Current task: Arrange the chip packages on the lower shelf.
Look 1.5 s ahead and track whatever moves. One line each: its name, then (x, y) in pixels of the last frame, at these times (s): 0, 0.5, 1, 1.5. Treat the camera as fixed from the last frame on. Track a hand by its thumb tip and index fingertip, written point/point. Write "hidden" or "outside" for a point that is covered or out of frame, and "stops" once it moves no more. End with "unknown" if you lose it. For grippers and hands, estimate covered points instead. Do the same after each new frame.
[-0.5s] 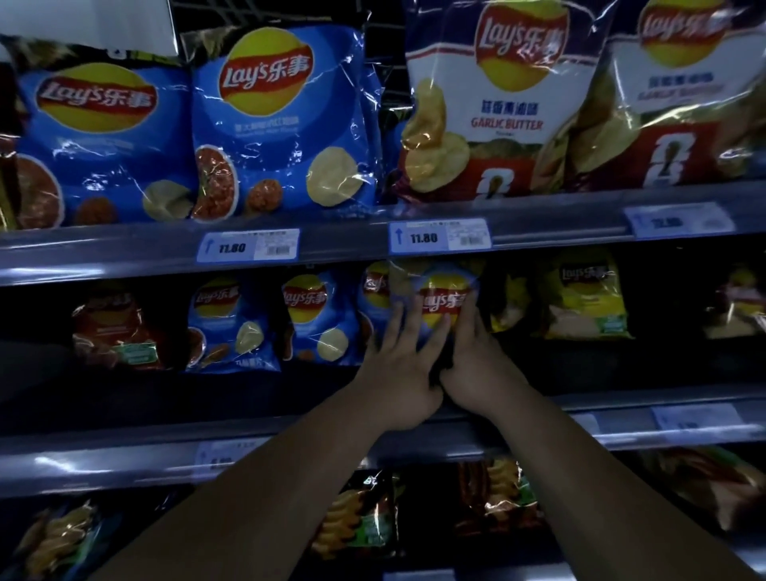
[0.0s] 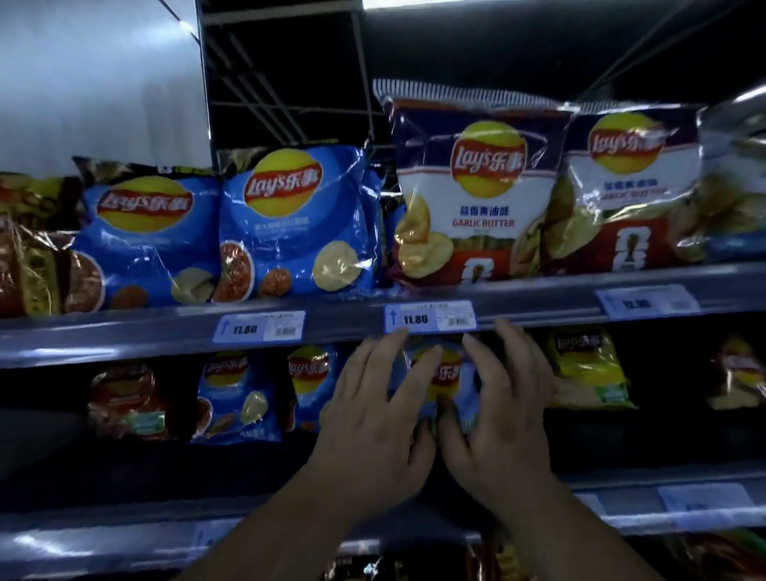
garlic butter Lay's chip bag: (475, 192) (473, 197) (461, 209) (459, 206)
left hand: (429, 417)/(433, 347) (461, 225)/(409, 159) (462, 247)/(409, 186) (462, 252)/(407, 188)
right hand: (442, 394)/(462, 335) (471, 220)/(542, 167) (527, 217)/(625, 140) (572, 237)/(693, 165)

